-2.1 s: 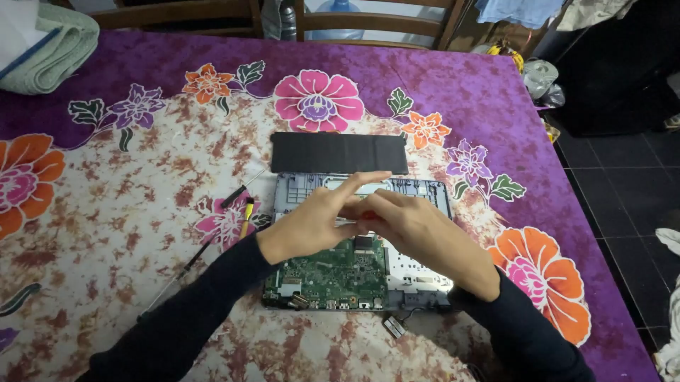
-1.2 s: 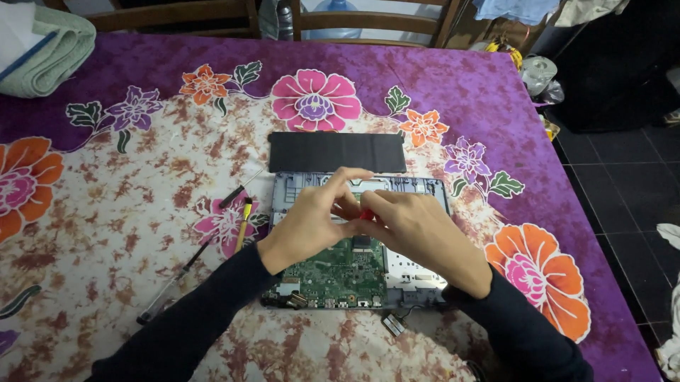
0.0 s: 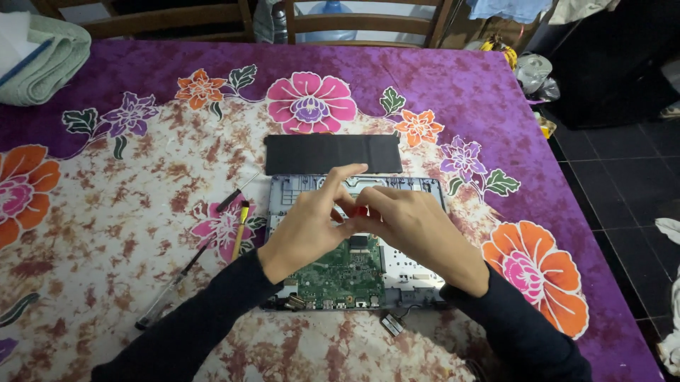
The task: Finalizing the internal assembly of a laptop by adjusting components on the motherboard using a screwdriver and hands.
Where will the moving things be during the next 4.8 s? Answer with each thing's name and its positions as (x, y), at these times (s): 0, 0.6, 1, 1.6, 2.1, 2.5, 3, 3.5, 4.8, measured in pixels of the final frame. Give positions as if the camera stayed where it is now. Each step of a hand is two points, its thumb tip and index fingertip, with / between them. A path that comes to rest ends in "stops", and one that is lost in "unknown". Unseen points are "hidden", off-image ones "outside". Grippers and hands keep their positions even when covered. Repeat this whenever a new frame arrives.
left hand: (364, 224)/(365, 167) (362, 226)/(376, 157) (360, 229)/(376, 163) (368, 230)/(378, 170) (366, 229)/(383, 174) (362, 226)/(380, 176) (362, 229)/(386, 174) (364, 230)/(374, 167) (365, 229)/(379, 180)

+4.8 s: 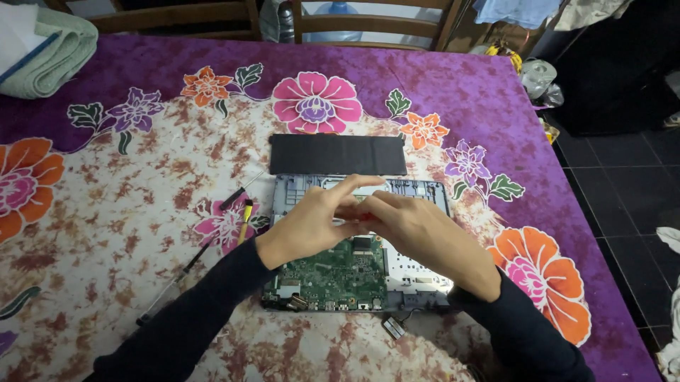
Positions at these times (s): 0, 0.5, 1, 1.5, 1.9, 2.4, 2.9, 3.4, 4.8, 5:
left hand: (371, 231)/(386, 182) (371, 230)/(384, 179) (373, 230)/(389, 187) (368, 233)/(389, 183) (369, 227)/(396, 171) (371, 231)/(386, 178) (368, 229)/(384, 181) (372, 231)/(389, 177) (368, 234)/(388, 168) (368, 228)/(381, 173)

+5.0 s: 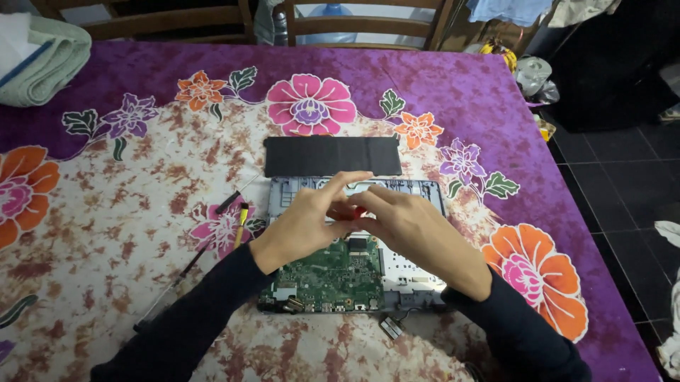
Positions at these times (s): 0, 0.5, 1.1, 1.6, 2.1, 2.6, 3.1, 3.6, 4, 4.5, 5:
right hand: (354, 224)/(351, 209) (357, 227)/(350, 220) (362, 229)/(364, 220) (360, 226)/(356, 222) (358, 227)/(360, 218) (357, 229)/(359, 215) (357, 227)/(353, 220) (352, 232)/(351, 224) (364, 228)/(362, 219) stops

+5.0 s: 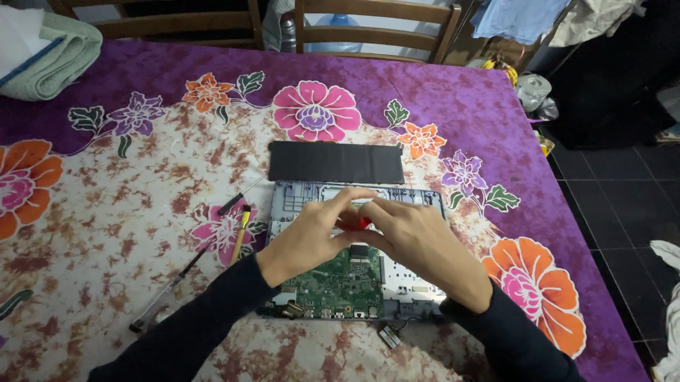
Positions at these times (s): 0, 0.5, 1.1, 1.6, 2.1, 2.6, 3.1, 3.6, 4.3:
red-handled screwdriver: (362, 223) (361, 222) (366, 225) (362, 224) (382, 221) (377, 224) (375, 225) (381, 228) (382, 237)
left hand: (367, 238)/(379, 192) (363, 234)/(383, 186) (368, 239)/(381, 182) (360, 235)/(380, 184) (342, 209)/(350, 198) (351, 233)/(355, 225) (350, 237)/(356, 223) (348, 242)/(355, 237) (355, 253)/(359, 246)
right hand: (358, 234)/(363, 224) (357, 232)/(355, 224) (362, 235)/(365, 226) (356, 238)/(352, 227) (401, 215)/(394, 203) (406, 225)/(402, 214) (410, 226)/(411, 225) (413, 227)/(418, 235) (407, 241)/(398, 223)

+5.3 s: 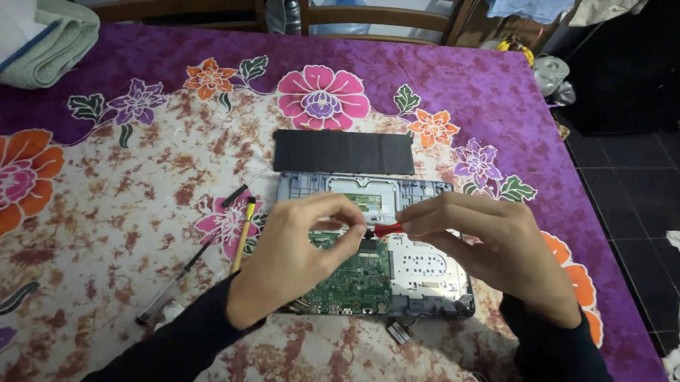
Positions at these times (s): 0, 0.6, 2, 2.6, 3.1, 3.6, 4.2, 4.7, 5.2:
red-handled screwdriver: (387, 229) (415, 199) (418, 196) (405, 213) (328, 258) (286, 271) (272, 279) (268, 295) (264, 297)
left hand: (361, 231)/(364, 229) (340, 191)/(342, 195) (343, 191)/(345, 192) (336, 211)/(333, 209) (286, 275)/(298, 241) stops
right hand: (414, 241)/(415, 243) (435, 215)/(453, 196) (435, 204)/(451, 196) (429, 227)/(436, 203) (338, 265)/(335, 250) (288, 277)/(282, 265) (274, 290)/(259, 279) (272, 306)/(259, 295) (278, 305)/(265, 300)

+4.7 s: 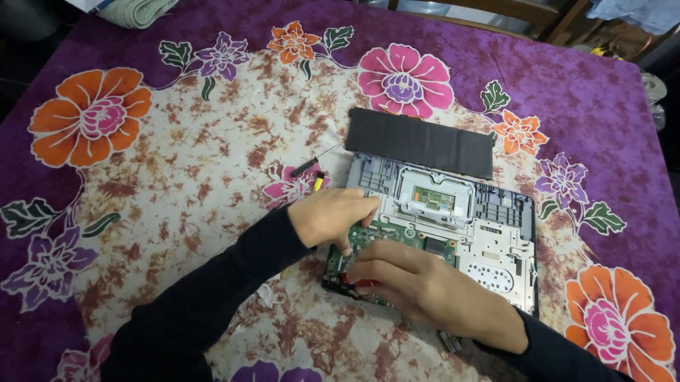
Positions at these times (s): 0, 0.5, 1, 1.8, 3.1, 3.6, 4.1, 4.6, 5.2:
left hand: (340, 255)/(359, 224) (342, 257)/(360, 224) (341, 256)/(360, 225) (342, 250)/(360, 226) (342, 266)/(323, 265) (344, 280)/(342, 264) (340, 278)/(338, 227) (347, 286)/(357, 222) (346, 281)/(348, 225)
right hand: (361, 292)/(348, 278) (370, 294)/(353, 284) (368, 294)/(354, 284) (341, 284)/(359, 281) (337, 264)/(347, 267) (355, 278)/(339, 271) (350, 276)/(327, 262) (351, 286)/(336, 270) (326, 274)/(342, 267)

